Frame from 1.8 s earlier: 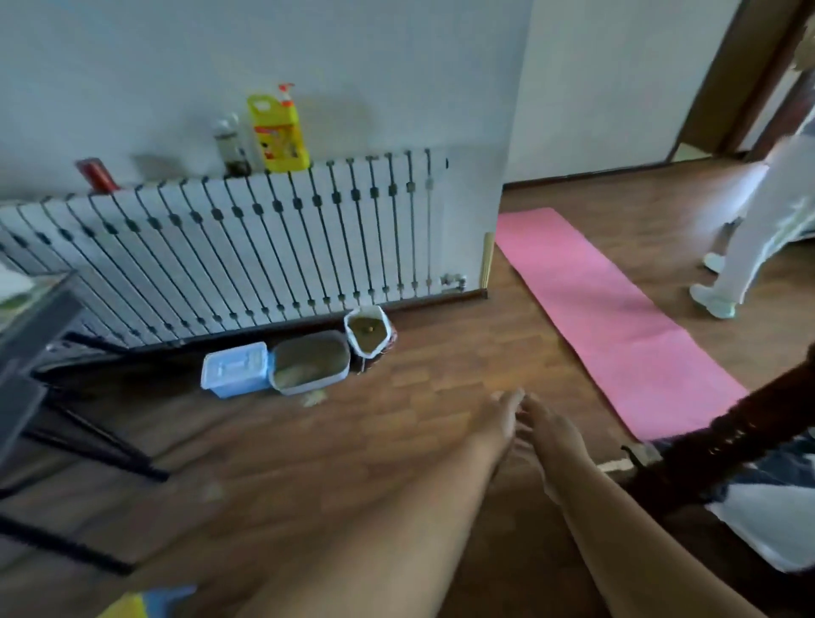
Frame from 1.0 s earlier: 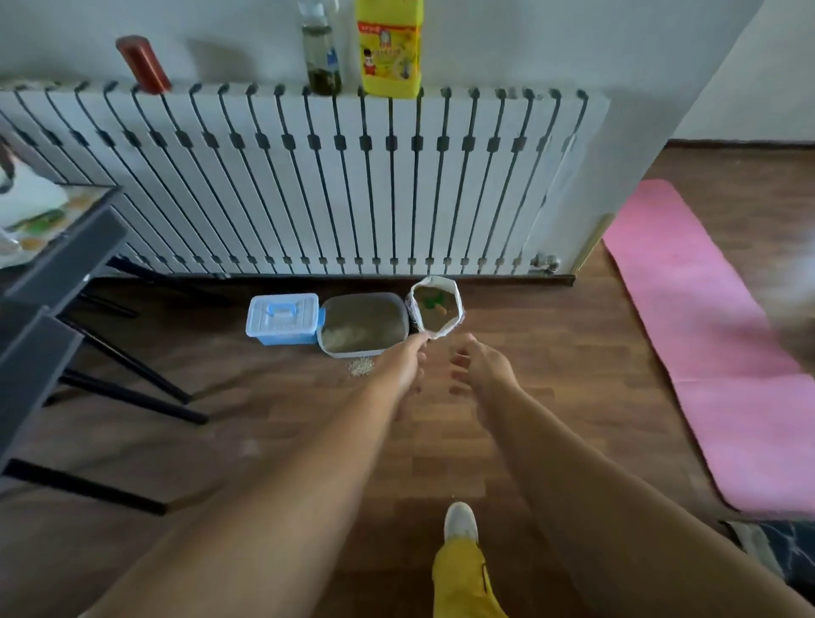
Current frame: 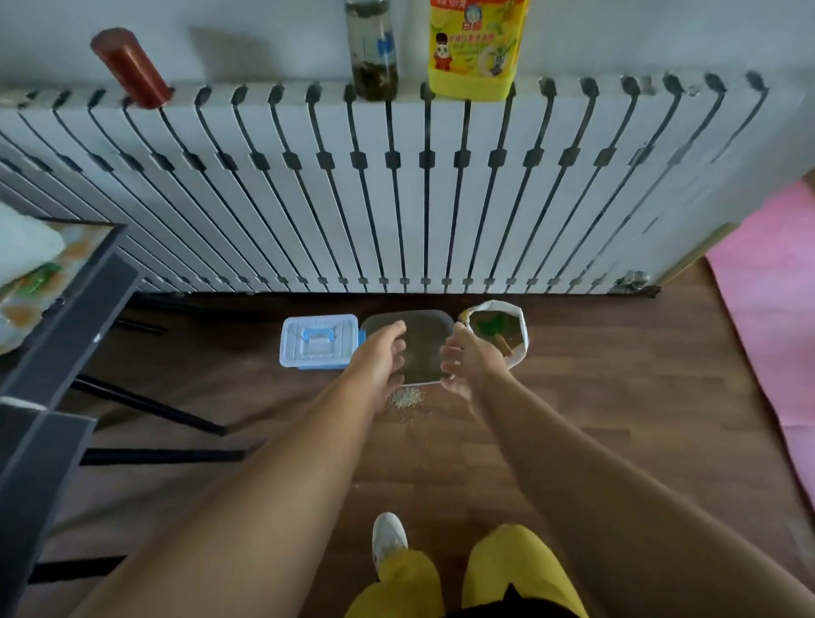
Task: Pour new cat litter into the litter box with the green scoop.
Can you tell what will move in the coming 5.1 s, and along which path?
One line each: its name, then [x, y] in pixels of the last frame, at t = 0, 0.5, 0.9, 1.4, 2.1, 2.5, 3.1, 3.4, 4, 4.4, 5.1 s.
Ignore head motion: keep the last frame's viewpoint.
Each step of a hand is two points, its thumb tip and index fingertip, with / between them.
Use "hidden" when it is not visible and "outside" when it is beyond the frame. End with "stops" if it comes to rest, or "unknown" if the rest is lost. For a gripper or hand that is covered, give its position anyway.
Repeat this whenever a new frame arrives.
left hand: [405, 327]/[407, 331] [421, 292]/[423, 293] [416, 335]/[415, 327] [417, 326]/[417, 324] [488, 350]/[480, 357] [469, 350]/[473, 353] [469, 346]/[470, 353] [470, 344]/[470, 353] [465, 336]/[461, 338] [466, 338]/[464, 322] [451, 323]/[447, 310]
right hand: [452, 329]/[443, 345] [448, 298]/[442, 310] [426, 325]/[423, 334] [419, 329]/[418, 335] [494, 339]/[498, 334] [510, 344]/[510, 343] [495, 339]/[500, 344] [494, 341]/[494, 346] [505, 359]/[511, 366] stops

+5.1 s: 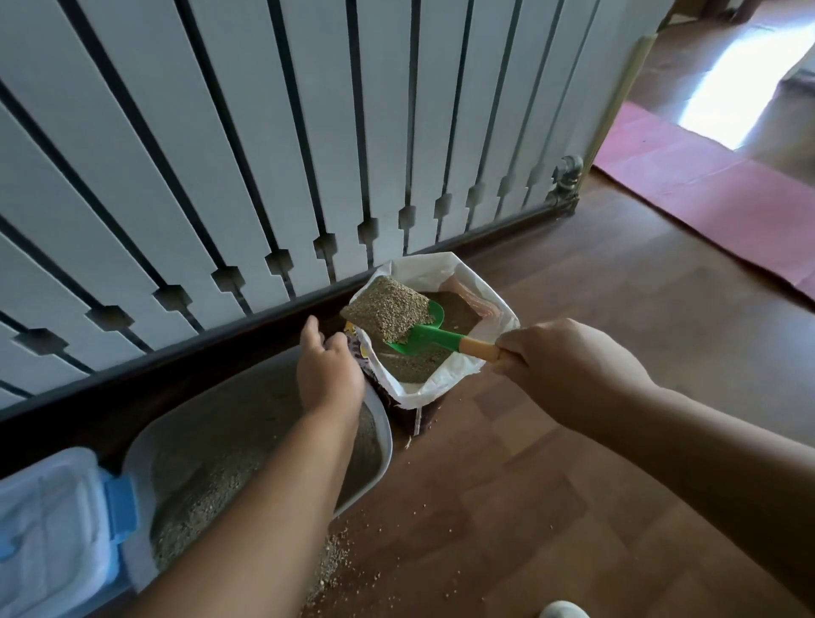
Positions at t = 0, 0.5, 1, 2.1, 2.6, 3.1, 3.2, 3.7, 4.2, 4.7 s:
green scoop with wooden handle: [423, 331] [329, 402] [311, 380] [462, 312] [436, 321] [432, 336] [437, 336] [443, 336] [430, 332] [339, 367]
left hand: [329, 334]/[308, 313] [197, 372]/[182, 360] [223, 374]/[242, 377] [383, 384]/[380, 383] [402, 383]/[417, 396] [409, 352]/[414, 379] [408, 354]/[410, 383] [381, 342]/[363, 338] [353, 333]/[328, 305] [233, 341]/[215, 325]
right hand: [489, 351]/[515, 367] [415, 394]/[407, 411] [398, 382]/[372, 357] [537, 327]/[519, 304] [487, 337]/[480, 323] [473, 344]/[478, 358] [475, 347]/[482, 362] [504, 365]/[497, 376] [497, 361]/[491, 371] [418, 381]/[413, 394]

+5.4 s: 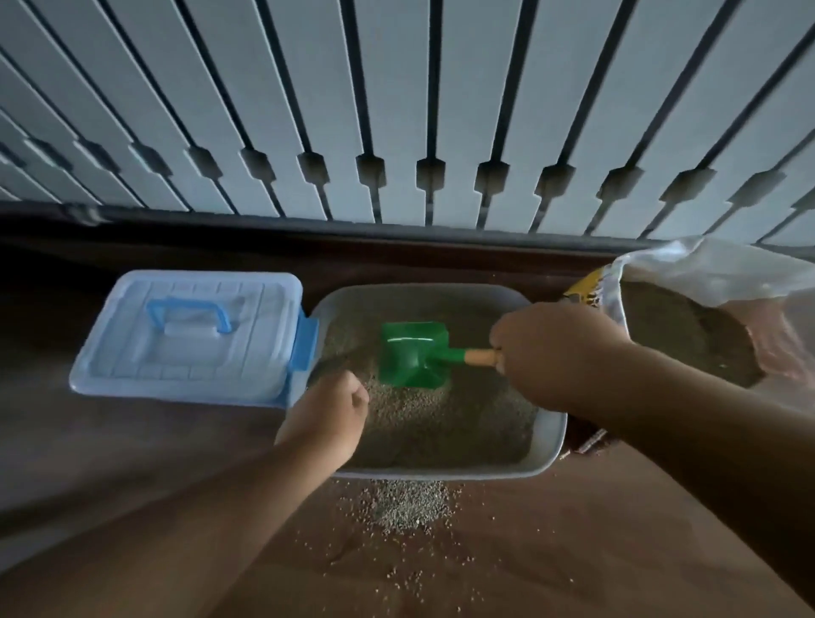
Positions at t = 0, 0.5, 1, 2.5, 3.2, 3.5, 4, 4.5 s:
green scoop with wooden handle: [437, 356] [496, 364] [495, 338] [458, 417] [488, 365] [469, 374] [471, 352] [644, 336]
left hand: [361, 392]/[365, 402] [378, 412]/[375, 407] [350, 418]/[353, 419] [352, 383]/[356, 363] [353, 387]/[358, 368] [357, 389]/[362, 367] [416, 367]/[408, 329] [616, 345]/[662, 326]
right hand: [502, 351]/[508, 359] [552, 344]/[566, 342] [557, 330]/[560, 329] [525, 392]/[532, 393] [545, 352]/[567, 360] [527, 366]/[548, 375] [545, 359]/[557, 369] [728, 399]/[753, 430]

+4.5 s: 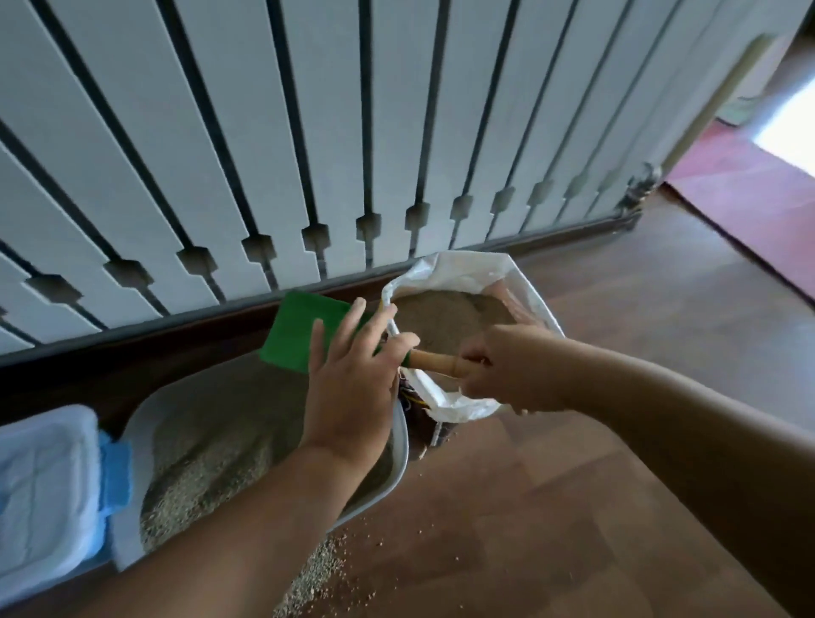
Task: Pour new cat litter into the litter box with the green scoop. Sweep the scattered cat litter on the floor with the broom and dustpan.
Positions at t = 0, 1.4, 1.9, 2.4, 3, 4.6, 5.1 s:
left hand: [390, 364]/[415, 337] outside unknown
right hand: [456, 381]/[478, 395] [770, 146]/[697, 185] unknown

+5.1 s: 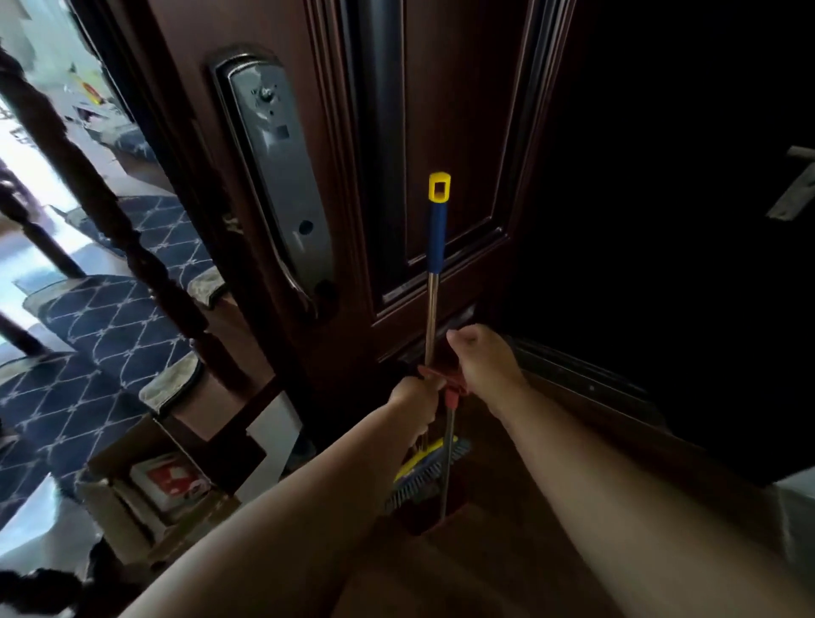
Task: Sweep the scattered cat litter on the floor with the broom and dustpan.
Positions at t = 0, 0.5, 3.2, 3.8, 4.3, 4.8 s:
red long-handled dustpan: [436, 499] [436, 499] hidden hidden outside outside
right hand: [449, 327]/[451, 339] [399, 305]/[408, 320] unknown

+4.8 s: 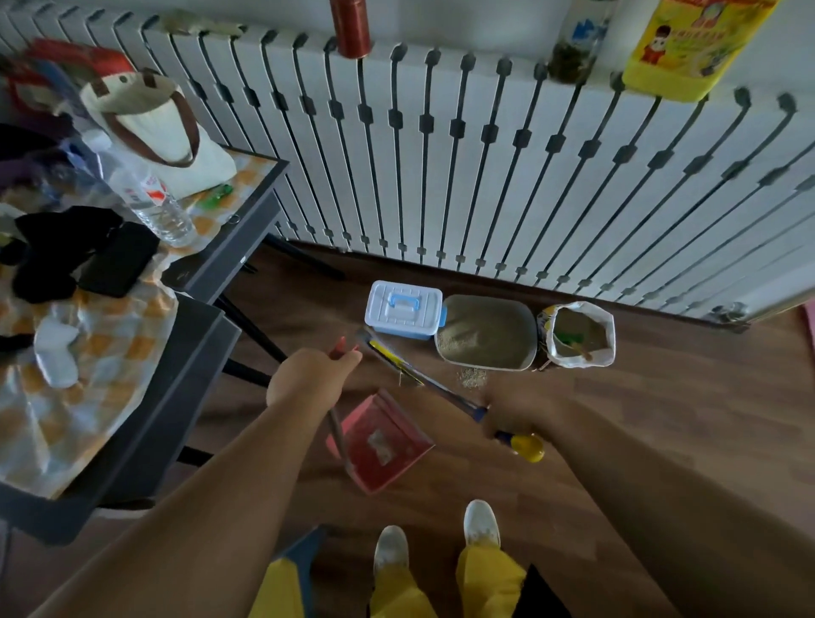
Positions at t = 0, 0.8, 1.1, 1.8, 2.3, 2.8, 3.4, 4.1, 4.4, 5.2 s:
yellow and blue broom: [446, 392] [451, 415] [459, 431] [506, 471] [523, 483] [527, 459] [526, 449] [506, 443] [488, 430] [544, 473]
red long-handled dustpan: [377, 442] [384, 437] [391, 440] [406, 468] [442, 451] [450, 450] [441, 435] [440, 419] [436, 416] [441, 431]
left hand: [357, 351]/[335, 385] [371, 341]/[348, 372] [374, 341]/[352, 372] [394, 362]/[373, 394] [452, 363]/[414, 385] [459, 372]/[430, 394] [450, 354]/[420, 377] [459, 333]/[429, 352] [461, 328]/[430, 344] [469, 342]/[436, 360]
right hand: [491, 431]/[488, 429] [493, 468]/[486, 460] [506, 485]/[498, 484] [552, 557]/[542, 550] [550, 549]/[545, 531] [542, 537]/[539, 527] [545, 524]/[533, 516] [520, 514]/[517, 506] [498, 498]/[498, 484] [568, 544]/[562, 528]

